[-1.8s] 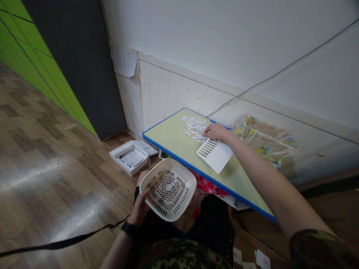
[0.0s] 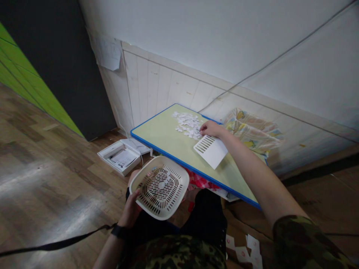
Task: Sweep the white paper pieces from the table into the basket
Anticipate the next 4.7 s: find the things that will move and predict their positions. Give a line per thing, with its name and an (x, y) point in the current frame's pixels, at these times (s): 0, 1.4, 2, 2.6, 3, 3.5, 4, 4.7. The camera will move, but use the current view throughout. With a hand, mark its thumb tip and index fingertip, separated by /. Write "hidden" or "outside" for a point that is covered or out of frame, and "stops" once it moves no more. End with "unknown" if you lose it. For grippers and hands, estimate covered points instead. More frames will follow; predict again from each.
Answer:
white slotted plastic scraper: (211, 151) (203, 147) (205, 145) (217, 136) (214, 144) (217, 141) (218, 140) (205, 134)
right hand: (202, 134)/(200, 133) (196, 127)/(197, 131) (196, 125)/(203, 131) (236, 115)/(237, 123) (217, 140)/(221, 138) (220, 147)/(220, 149) (220, 144)/(222, 145) (208, 137)/(210, 138)

